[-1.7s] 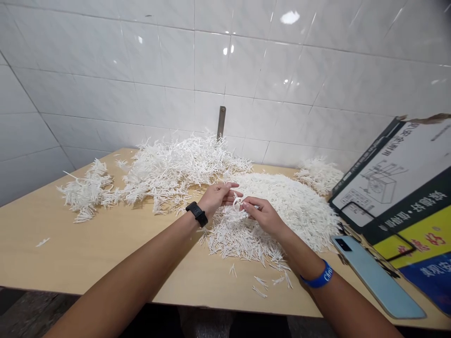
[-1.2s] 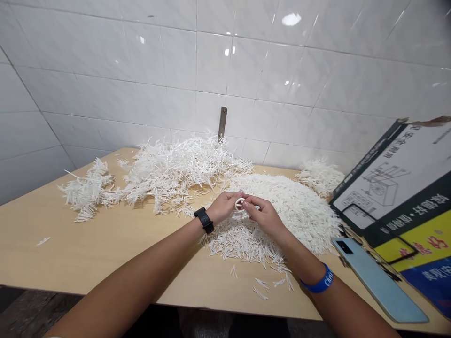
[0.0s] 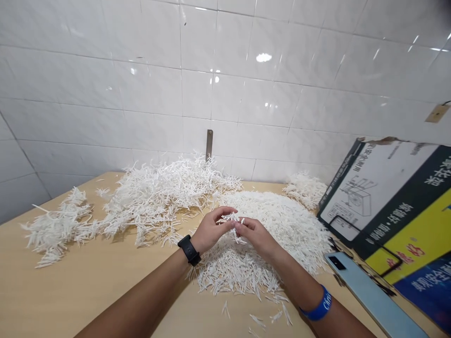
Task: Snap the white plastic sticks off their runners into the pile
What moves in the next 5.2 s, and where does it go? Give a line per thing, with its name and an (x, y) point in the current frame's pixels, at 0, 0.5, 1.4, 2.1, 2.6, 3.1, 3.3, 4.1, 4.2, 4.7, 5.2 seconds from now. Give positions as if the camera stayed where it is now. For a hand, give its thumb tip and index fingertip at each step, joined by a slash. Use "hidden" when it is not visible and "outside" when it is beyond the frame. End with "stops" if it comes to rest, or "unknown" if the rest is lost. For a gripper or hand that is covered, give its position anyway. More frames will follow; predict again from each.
small white plastic runner with sticks: (235, 223) (240, 220) (240, 230) (234, 233) (236, 232) (231, 231) (236, 225) (241, 227) (240, 227) (241, 233) (244, 223)
left hand: (237, 222)/(236, 213) (236, 218)/(239, 209) (236, 217)/(248, 216) (238, 217)/(243, 231) (232, 217)/(239, 217) (226, 209)/(227, 217) (232, 212)/(238, 219) (231, 217)/(239, 220) (234, 215)/(242, 225) (233, 214)/(229, 233) (239, 225)/(243, 220)
right hand: (235, 226)/(236, 234) (241, 220)/(240, 225) (235, 228)/(236, 239) (230, 236)/(232, 252) (234, 228)/(231, 242) (233, 232)/(231, 245) (235, 224)/(229, 231) (241, 217)/(236, 217) (241, 218)/(236, 218) (241, 222)/(239, 238) (245, 216)/(244, 224)

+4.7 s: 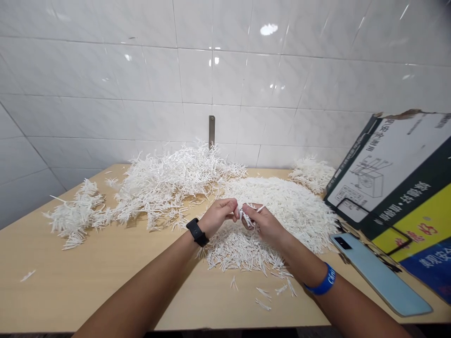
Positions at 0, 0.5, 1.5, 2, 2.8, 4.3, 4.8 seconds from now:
small white plastic runner with sticks: (247, 215) (249, 206) (255, 200) (273, 191) (257, 206) (250, 202) (276, 174)
left hand: (237, 198)/(234, 216) (244, 208)/(248, 204) (250, 212)/(246, 213) (237, 209)/(244, 209) (255, 216)/(252, 215) (250, 213)/(243, 222) (249, 216)/(250, 226)
right hand: (246, 205)/(245, 220) (249, 199)/(249, 207) (248, 197)/(249, 202) (270, 183)/(270, 190) (249, 196)/(254, 208) (249, 199)/(250, 206) (274, 180)/(274, 188)

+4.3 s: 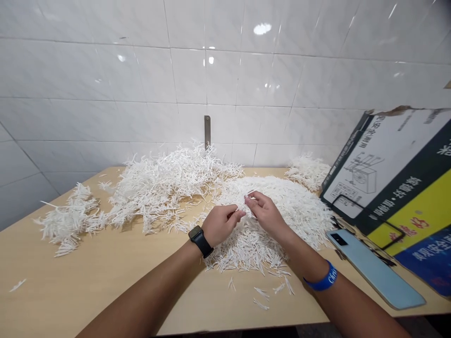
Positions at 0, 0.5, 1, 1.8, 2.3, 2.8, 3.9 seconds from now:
small white plastic runner with sticks: (246, 202) (272, 173) (245, 203) (253, 188) (246, 205) (282, 168) hidden
left hand: (246, 212)/(239, 222) (245, 216)/(246, 226) (246, 213)/(245, 212) (240, 214)/(243, 204) (246, 216)/(243, 222) (251, 226)/(250, 235) (227, 214)/(236, 216)
right hand: (245, 199)/(246, 205) (269, 179)/(269, 187) (244, 198)/(243, 203) (252, 186)/(252, 193) (245, 197)/(251, 207) (275, 158)/(276, 170) (202, 192)/(203, 180)

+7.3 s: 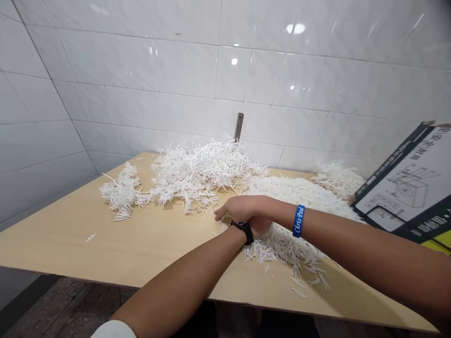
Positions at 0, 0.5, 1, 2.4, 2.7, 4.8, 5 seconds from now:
tangled bunch of white plastic runners: (123, 192) (123, 192) (123, 192) (123, 192) (123, 192) (106, 163) (102, 140)

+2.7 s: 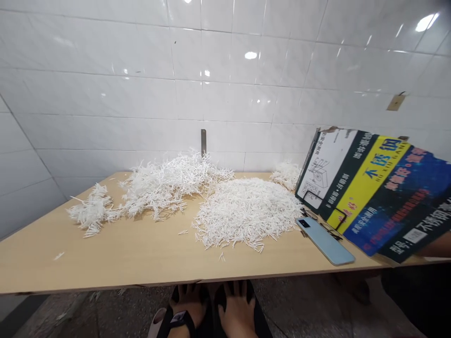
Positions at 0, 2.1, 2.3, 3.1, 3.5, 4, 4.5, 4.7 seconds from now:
tangled bunch of white plastic runners: (92, 209) (75, 186) (70, 167) (118, 171) (133, 184) (123, 195) (137, 202) (157, 194)
small white plastic sprig of sticks: hidden hidden hidden hidden hidden hidden (87, 147) (65, 131)
left hand: (205, 300)/(201, 281) (68, 185)/(69, 193) (52, 160)/(53, 170) (82, 134)/(84, 143) (101, 146)/(99, 159) unknown

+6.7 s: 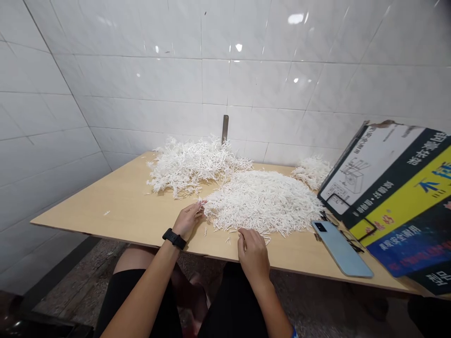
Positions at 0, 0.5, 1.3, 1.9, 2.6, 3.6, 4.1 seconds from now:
small white plastic sprig of sticks: (202, 206) (207, 211) (221, 223) (225, 226) (224, 230) (226, 230) (227, 228)
left hand: (202, 205)/(206, 205) (208, 212)/(212, 210) (219, 222)/(222, 217) (224, 219)/(224, 226) (215, 211)/(216, 218) (208, 207)/(214, 210) (220, 215)/(227, 219)
right hand: (243, 237)/(237, 234) (240, 236)/(236, 235) (237, 235)/(239, 230) (226, 223)/(226, 229) (225, 233)/(226, 249) (227, 231)/(224, 247) (230, 228)/(229, 246)

